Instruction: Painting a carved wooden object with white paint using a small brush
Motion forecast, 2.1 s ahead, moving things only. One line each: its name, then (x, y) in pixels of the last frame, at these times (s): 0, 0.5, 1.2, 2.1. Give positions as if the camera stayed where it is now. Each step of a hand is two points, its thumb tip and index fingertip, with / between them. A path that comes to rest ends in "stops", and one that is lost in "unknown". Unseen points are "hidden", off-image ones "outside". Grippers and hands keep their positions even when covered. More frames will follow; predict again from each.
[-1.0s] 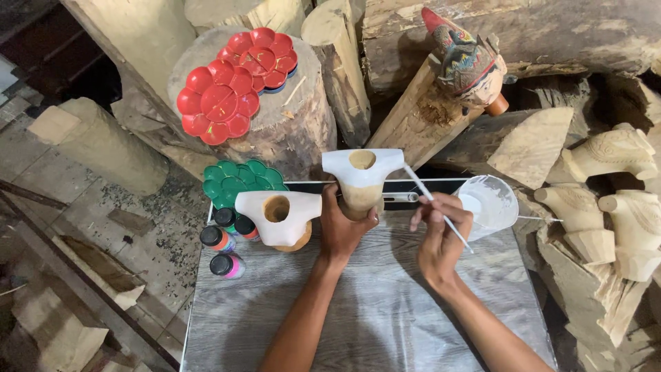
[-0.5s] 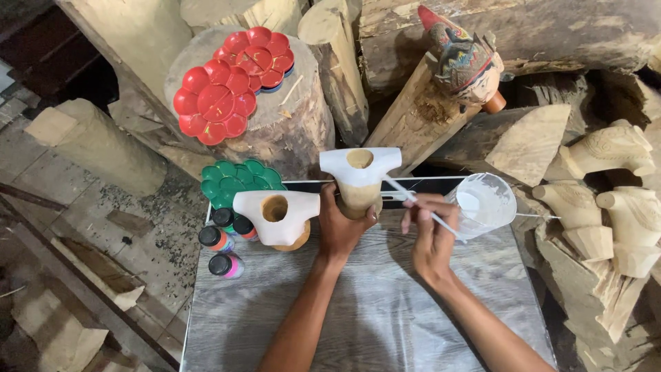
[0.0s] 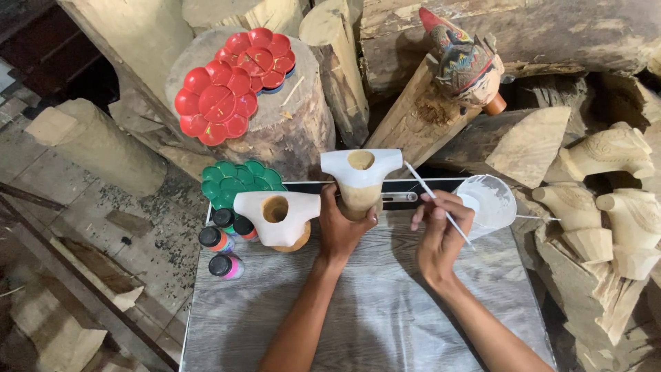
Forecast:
small white paintbrush: (439, 204) (425, 215) (423, 212) (433, 209)
right hand: (442, 209)/(438, 203) (429, 216)/(423, 211) (427, 215)/(422, 210) (435, 215)/(430, 211)

